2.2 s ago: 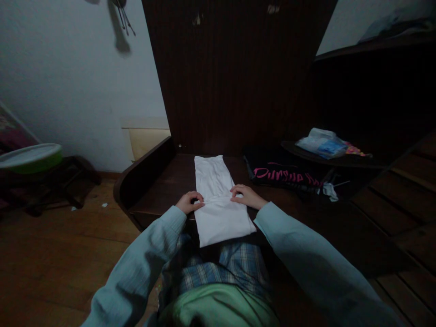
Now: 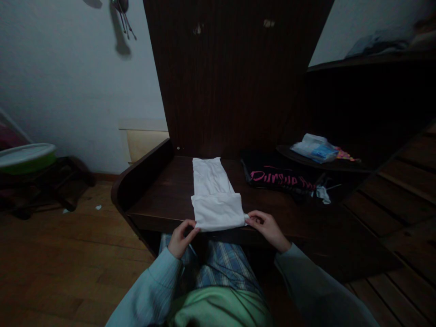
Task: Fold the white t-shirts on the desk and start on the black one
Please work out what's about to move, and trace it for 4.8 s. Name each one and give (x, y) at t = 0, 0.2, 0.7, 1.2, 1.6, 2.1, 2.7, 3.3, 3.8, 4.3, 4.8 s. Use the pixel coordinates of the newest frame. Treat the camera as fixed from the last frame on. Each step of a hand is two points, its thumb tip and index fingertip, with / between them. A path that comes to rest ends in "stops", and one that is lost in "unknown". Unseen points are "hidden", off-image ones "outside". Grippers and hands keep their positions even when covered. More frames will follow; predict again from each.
white t-shirt: (215, 198) (216, 197) (216, 199) (217, 202) (217, 202) (217, 199) (215, 199) (214, 195) (213, 194) (210, 188) (208, 187)
left hand: (200, 228)/(196, 230) (188, 221)/(186, 225) (199, 231)/(192, 225) (197, 222)/(197, 214) (197, 212)/(194, 197) (194, 207)/(193, 196) (195, 233)/(206, 218) (195, 177)/(194, 183) (193, 184)/(196, 177) (186, 183)/(182, 175) (188, 190)/(188, 184)
right hand: (246, 219)/(246, 220) (254, 217)/(254, 216) (254, 217)/(254, 220) (251, 214)/(249, 214) (241, 205)/(238, 201) (242, 200)/(238, 194) (247, 230)/(237, 220) (231, 175)/(233, 178) (229, 180)/(226, 179) (232, 181)/(231, 181) (223, 188)/(224, 184)

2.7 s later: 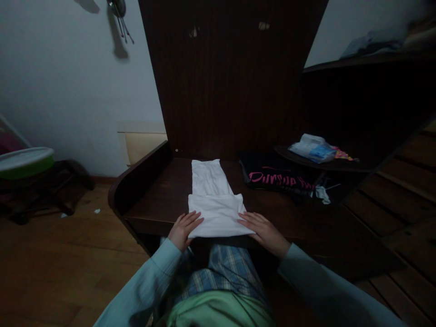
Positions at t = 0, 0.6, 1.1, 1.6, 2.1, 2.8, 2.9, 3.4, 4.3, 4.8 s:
white t-shirt: (214, 202) (212, 197) (211, 196) (209, 190) (207, 189) (203, 187) (201, 181) (207, 190) (212, 192) (211, 192)
left hand: (194, 236)/(204, 220) (193, 179)/(193, 186) (192, 186)/(194, 179) (184, 186)/(180, 177) (186, 193)/(186, 186) (171, 183)/(166, 177) (165, 181)/(159, 177) (158, 185)/(158, 182) (188, 193)/(188, 196) (192, 193)/(188, 196)
right hand: (246, 233)/(236, 223) (229, 176)/(231, 180) (228, 182)/(225, 181) (231, 183)/(229, 182) (222, 190)/(222, 185) (198, 182)/(196, 184) (200, 168)/(197, 169) (227, 196)/(226, 195) (235, 194)/(234, 198) (226, 193)/(231, 195)

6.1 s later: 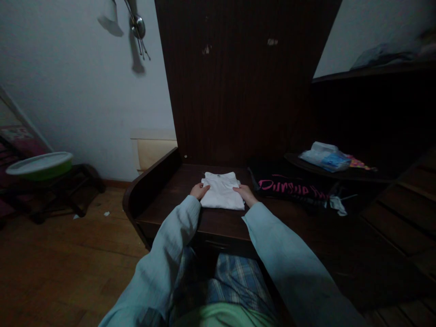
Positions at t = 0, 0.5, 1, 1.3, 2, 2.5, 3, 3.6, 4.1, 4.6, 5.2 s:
white t-shirt: (222, 191) (222, 191) (221, 192) (221, 192) (221, 192) (221, 192) (222, 192) (221, 188) (222, 201) (223, 194) (223, 193)
left hand: (210, 188)/(206, 188) (205, 184)/(200, 187) (207, 186)/(203, 186) (207, 187)/(202, 187) (207, 188)/(203, 182) (207, 189)/(204, 184) (207, 188)/(204, 184) (210, 187)/(209, 176) (209, 194)/(211, 180) unknown
right hand: (231, 188)/(232, 189) (233, 188)/(232, 187) (234, 187)/(232, 188) (233, 187)/(232, 187) (234, 187)/(233, 187) (234, 187)/(233, 187) (233, 187)/(233, 187) (228, 186)/(228, 185) (231, 192)/(228, 188) (230, 178)/(228, 175) (223, 177)/(222, 173)

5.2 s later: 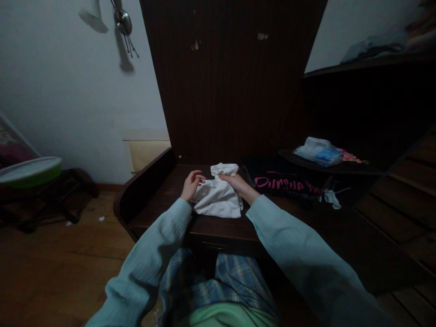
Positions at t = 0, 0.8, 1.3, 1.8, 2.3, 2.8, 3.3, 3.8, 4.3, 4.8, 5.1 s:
white t-shirt: (219, 193) (225, 207) (233, 214) (226, 212) (219, 213) (214, 210) (216, 209) (219, 206) (218, 207) (217, 206) (221, 211)
left hand: (201, 179)/(204, 172) (193, 202)/(185, 208) (196, 207)/(197, 198) (198, 236)/(202, 210) (189, 209)/(192, 212) (190, 198)/(196, 201) (204, 211)/(210, 200) (220, 227)/(223, 214) (214, 224)/(222, 211) (221, 224)/(224, 210) (209, 207)/(211, 199)
right hand: (217, 177)/(217, 173) (267, 208)/(266, 200) (287, 233)/(283, 219) (269, 231)/(263, 218) (206, 192)/(209, 187) (202, 183)/(205, 185) (211, 185)/(210, 182) (216, 189)/(220, 192) (208, 186)/(209, 189) (212, 190)/(211, 186) (220, 188)/(223, 178)

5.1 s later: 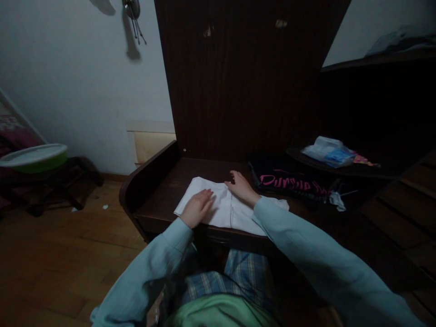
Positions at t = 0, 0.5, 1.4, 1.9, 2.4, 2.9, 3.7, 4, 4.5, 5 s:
white t-shirt: (225, 206) (238, 207) (239, 210) (234, 208) (210, 204) (210, 203) (219, 201) (219, 198) stops
left hand: (213, 202)/(215, 194) (200, 202)/(200, 192) (200, 201)/(199, 192) (186, 187)/(189, 186) (187, 188)/(190, 190) (186, 188)/(189, 190) (204, 191)/(199, 195) (208, 186)/(205, 186) (209, 179)/(204, 179) (206, 203)/(204, 190)
right hand: (225, 184)/(227, 173) (211, 212)/(211, 197) (280, 215)/(282, 206) (277, 207)/(280, 209) (196, 169)/(196, 165) (220, 197)/(216, 189) (231, 191)/(237, 193) (226, 192)/(230, 190) (237, 185)/(237, 181) (240, 207)/(242, 199)

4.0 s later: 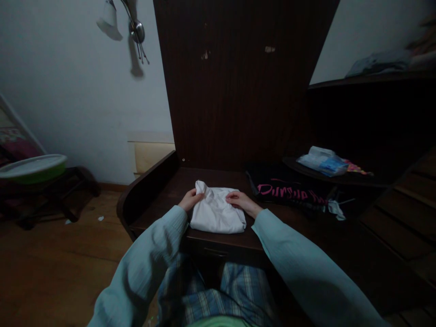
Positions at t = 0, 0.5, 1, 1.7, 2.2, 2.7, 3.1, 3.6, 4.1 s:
left hand: (207, 196)/(204, 196) (208, 189)/(202, 189) (205, 214)/(202, 200) (200, 218)/(203, 202) (204, 205)/(204, 193) (200, 202)/(203, 192) (215, 210)/(215, 200) (210, 209)/(211, 205) (201, 208)/(197, 207)
right hand: (225, 202)/(229, 200) (236, 195)/(236, 191) (239, 218)/(240, 209) (243, 225)/(242, 221) (238, 206)/(237, 196) (239, 196)/(238, 195) (219, 212)/(220, 199) (227, 214)/(225, 202) (239, 212)/(246, 220)

